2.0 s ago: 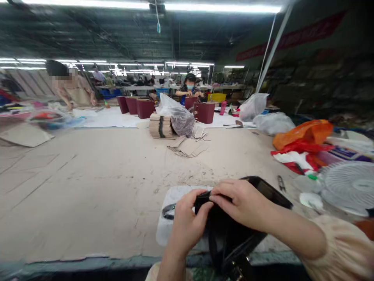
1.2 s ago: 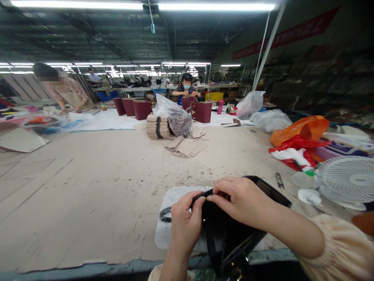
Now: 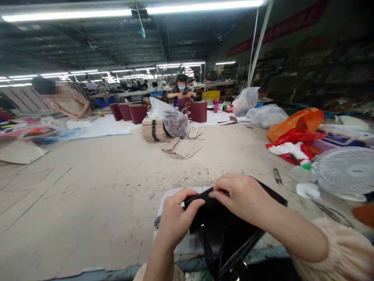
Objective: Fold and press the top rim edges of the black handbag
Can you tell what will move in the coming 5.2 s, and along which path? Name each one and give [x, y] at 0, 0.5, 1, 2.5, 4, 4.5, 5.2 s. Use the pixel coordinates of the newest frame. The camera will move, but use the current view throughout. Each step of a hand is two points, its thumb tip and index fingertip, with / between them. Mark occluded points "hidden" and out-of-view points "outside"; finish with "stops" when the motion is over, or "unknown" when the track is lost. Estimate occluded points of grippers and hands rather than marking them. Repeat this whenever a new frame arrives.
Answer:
black handbag: [229, 230] [227, 225] [230, 228] [234, 231] [236, 231] [234, 246] [242, 234]
left hand: [201, 200]/[201, 198] [198, 191]/[201, 189] [200, 194]/[202, 192] [207, 198]/[211, 193] [206, 197]/[211, 200] [200, 200]/[204, 196] [211, 198]/[213, 199]
right hand: [213, 191]/[218, 196] [215, 188]/[219, 192] [216, 189]/[221, 194] [217, 188]/[221, 192] [229, 186]/[229, 180] [213, 190]/[217, 195] [238, 189]/[235, 179]

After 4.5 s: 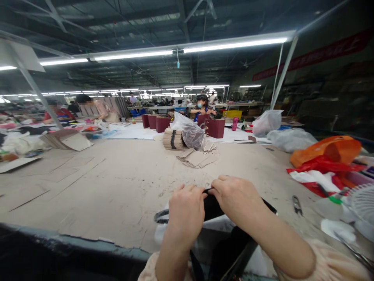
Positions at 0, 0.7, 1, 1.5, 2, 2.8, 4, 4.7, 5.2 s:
black handbag: [225, 238] [235, 233] [232, 231] [234, 223] [232, 230] [237, 226] [235, 237] [240, 236] [258, 243]
left hand: [202, 193]/[206, 193] [211, 195]/[213, 197] [209, 196]/[212, 199] [208, 197]/[213, 201] [221, 193]/[221, 195] [223, 196]/[226, 200] [233, 185]/[224, 190] [213, 185]/[211, 193] [235, 227]/[217, 242]
right hand: [214, 188]/[217, 194] [238, 193]/[236, 184] [234, 191]/[230, 185] [232, 189]/[232, 190] [238, 193]/[232, 183] [246, 189]/[239, 183] [260, 255]/[287, 200] [279, 255]/[286, 204] [273, 216]/[269, 188]

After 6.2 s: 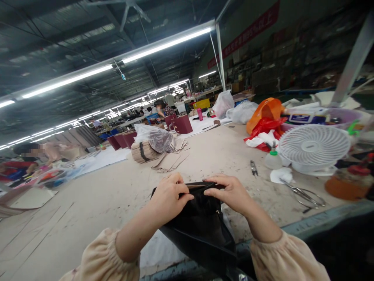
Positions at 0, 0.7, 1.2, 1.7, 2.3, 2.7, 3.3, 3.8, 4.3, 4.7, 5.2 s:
black handbag: [198, 225] [196, 226] [194, 224] [191, 222] [191, 220] [192, 220] [190, 219] [188, 218] [190, 220] [189, 221] [186, 222]
left hand: [192, 195]/[188, 198] [190, 190]/[186, 195] [190, 188]/[185, 194] [189, 187]/[183, 194] [189, 185]/[182, 193] [188, 183]/[182, 191] [180, 189]/[175, 192] [177, 185]/[173, 190] stops
right hand: [206, 191]/[203, 183] [204, 188]/[205, 190] [204, 190]/[198, 184] [198, 186]/[196, 186] [197, 184]/[198, 189] [198, 188]/[194, 177] [192, 183]/[193, 187] [191, 184]/[193, 189] [191, 187]/[191, 178] [196, 184]/[198, 185] [185, 185]/[185, 169]

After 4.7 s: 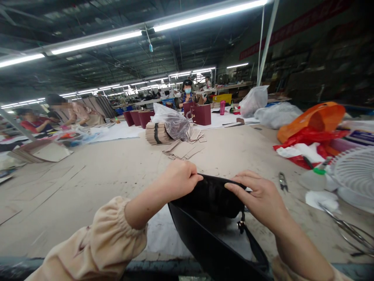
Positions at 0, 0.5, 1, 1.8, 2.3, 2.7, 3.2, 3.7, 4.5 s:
black handbag: [213, 226] [211, 228] [205, 226] [206, 229] [225, 238] [220, 237] [217, 236] [217, 233] [202, 228]
left hand: [201, 176]/[194, 181] [202, 178]/[195, 182] [192, 183]/[187, 186] [193, 178]/[185, 183] [212, 185]/[204, 191] [208, 192]/[204, 194] [198, 193]/[191, 195] [205, 194]/[198, 194] [193, 188]/[187, 194]
right hand: [228, 185]/[227, 186] [215, 183]/[216, 164] [205, 183]/[206, 179] [206, 181]/[212, 188] [231, 197]/[226, 186] [217, 188]/[214, 187] [217, 184]/[215, 183] [216, 184]/[216, 186] [211, 189]/[212, 192]

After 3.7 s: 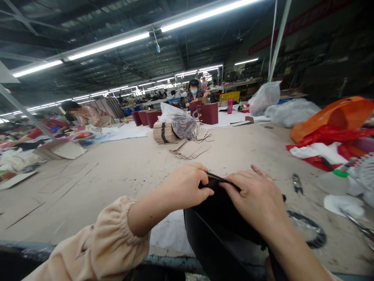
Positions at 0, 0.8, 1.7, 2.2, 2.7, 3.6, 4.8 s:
black handbag: [226, 233] [211, 227] [198, 236] [192, 245] [193, 239] [195, 236] [191, 235]
left hand: [214, 193]/[206, 192] [202, 187]/[195, 192] [184, 192]/[182, 198] [183, 195]/[182, 201] [178, 193]/[179, 197] [177, 188]/[179, 194] [171, 177]/[172, 159]
right hand: [225, 183]/[224, 186] [220, 188]/[221, 191] [205, 200]/[208, 194] [195, 197]/[199, 199] [194, 192]/[204, 200] [208, 199]/[209, 180] [193, 175]/[201, 185]

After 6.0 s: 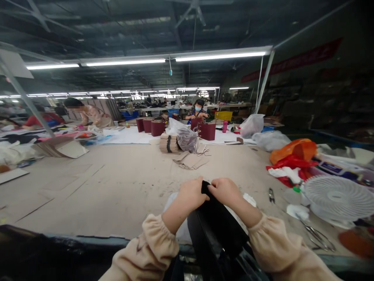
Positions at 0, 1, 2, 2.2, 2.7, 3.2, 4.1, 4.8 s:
black handbag: [217, 233] [219, 220] [224, 225] stops
left hand: [208, 198]/[203, 184] [206, 181]/[203, 185] [206, 189]/[202, 186] [206, 189]/[202, 187] [209, 187]/[204, 185] [203, 184]/[202, 186] [205, 183]/[203, 186] [206, 182]/[204, 185]

